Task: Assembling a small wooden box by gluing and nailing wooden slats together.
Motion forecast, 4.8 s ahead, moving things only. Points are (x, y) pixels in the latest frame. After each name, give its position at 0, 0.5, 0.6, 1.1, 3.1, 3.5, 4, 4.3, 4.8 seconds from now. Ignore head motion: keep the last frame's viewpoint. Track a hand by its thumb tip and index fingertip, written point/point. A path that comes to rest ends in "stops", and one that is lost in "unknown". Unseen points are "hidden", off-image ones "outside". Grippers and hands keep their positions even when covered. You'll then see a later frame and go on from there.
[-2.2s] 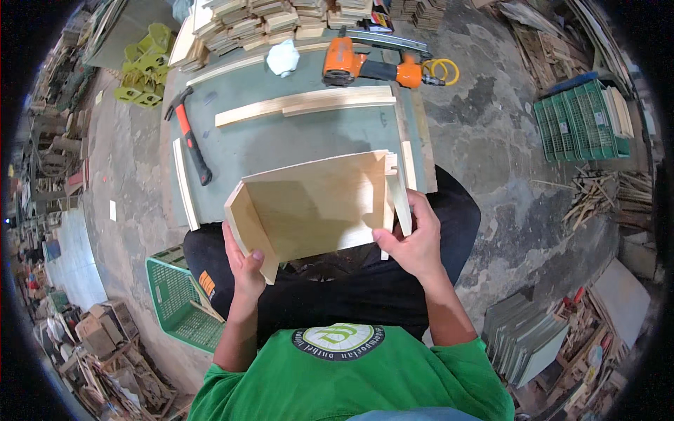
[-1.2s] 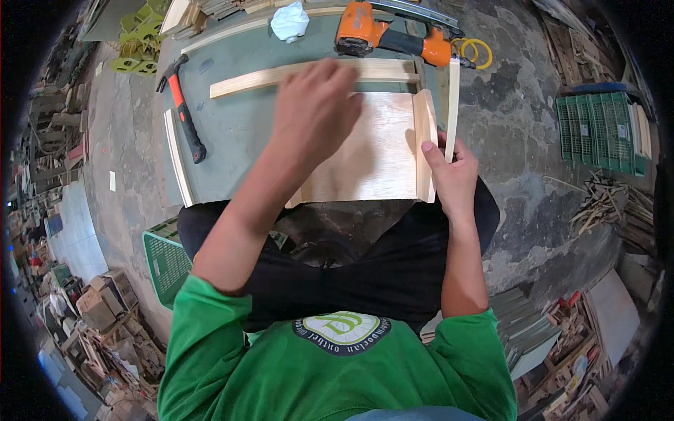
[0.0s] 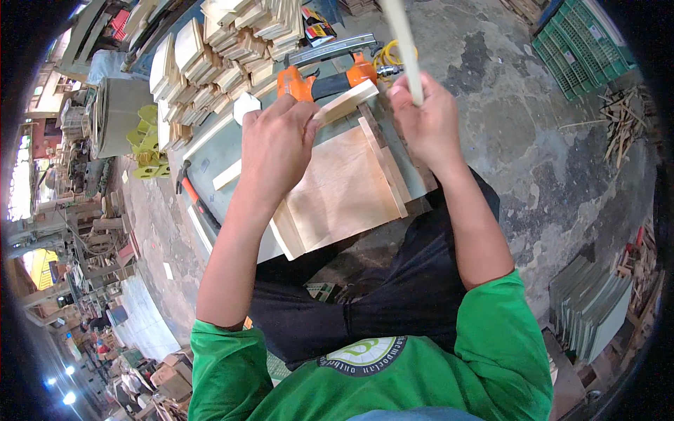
short grooved wooden slat: (404, 44) (454, 46) (453, 48) (443, 52) (357, 145) (332, 252) (363, 313) (346, 242) (355, 223)
short grooved wooden slat: (329, 113) (318, 118) (320, 118) (325, 119) (302, 135) stops
left hand: (314, 123)/(312, 116) (306, 127)/(307, 128) (306, 127)/(308, 129) (314, 129)/(315, 128) (271, 212)/(260, 204) (298, 253)/(307, 236) (342, 263)/(358, 266) (333, 259)/(337, 258) (316, 240)/(307, 239)
right hand: (393, 87)/(397, 91) (425, 86)/(427, 99) (424, 86)/(427, 100) (418, 89)/(423, 103) (394, 178)/(389, 147) (369, 283)/(363, 253) (358, 303)/(338, 297) (372, 241)/(352, 234) (379, 227)/(362, 217)

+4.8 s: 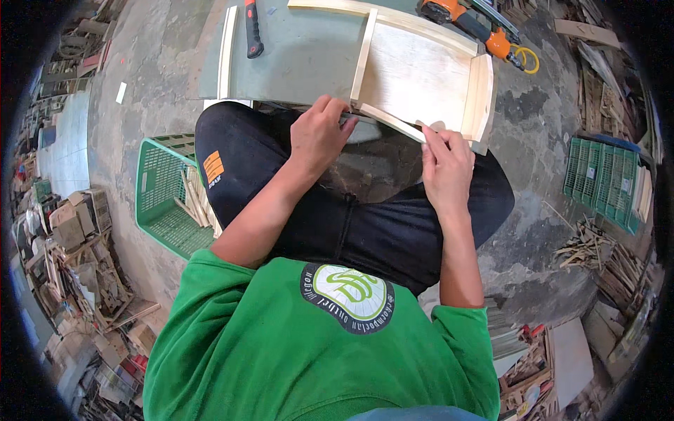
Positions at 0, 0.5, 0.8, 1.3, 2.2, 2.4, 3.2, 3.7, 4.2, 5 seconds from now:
short grooved wooden slat: (409, 129) (402, 130) (407, 128) (404, 130) (405, 125) (402, 122) (404, 121) (409, 122) (402, 121) (382, 116)
left hand: (351, 119)/(344, 112) (339, 123)/(334, 119) (346, 120)/(343, 111) (340, 116)/(337, 112) (339, 116)/(337, 111) (344, 117)/(344, 109) (356, 117)/(349, 119) (350, 116)/(346, 114) (345, 115)/(339, 112) (436, 136)/(453, 117)
right hand: (426, 148)/(423, 129) (417, 144)/(415, 127) (419, 141)/(417, 124) (448, 158)/(461, 158) (467, 152)/(473, 154) (431, 102)/(436, 98) (370, 69)/(369, 67) (474, 102)/(493, 97) (467, 106)/(480, 105) (458, 146)/(469, 133)

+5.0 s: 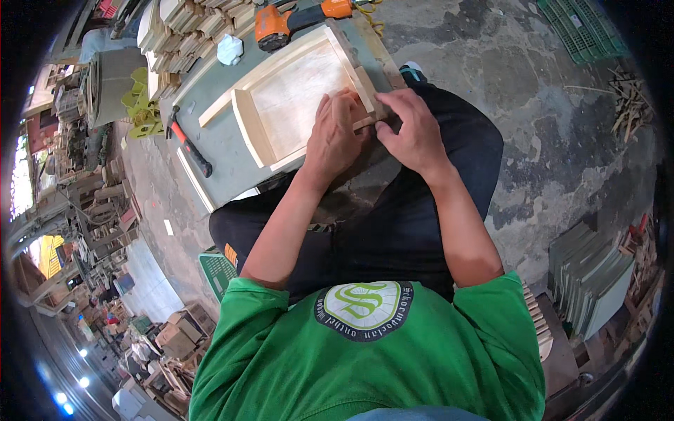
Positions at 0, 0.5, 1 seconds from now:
left hand: (365, 128)/(356, 103) (365, 130)/(356, 86) (368, 123)/(358, 82)

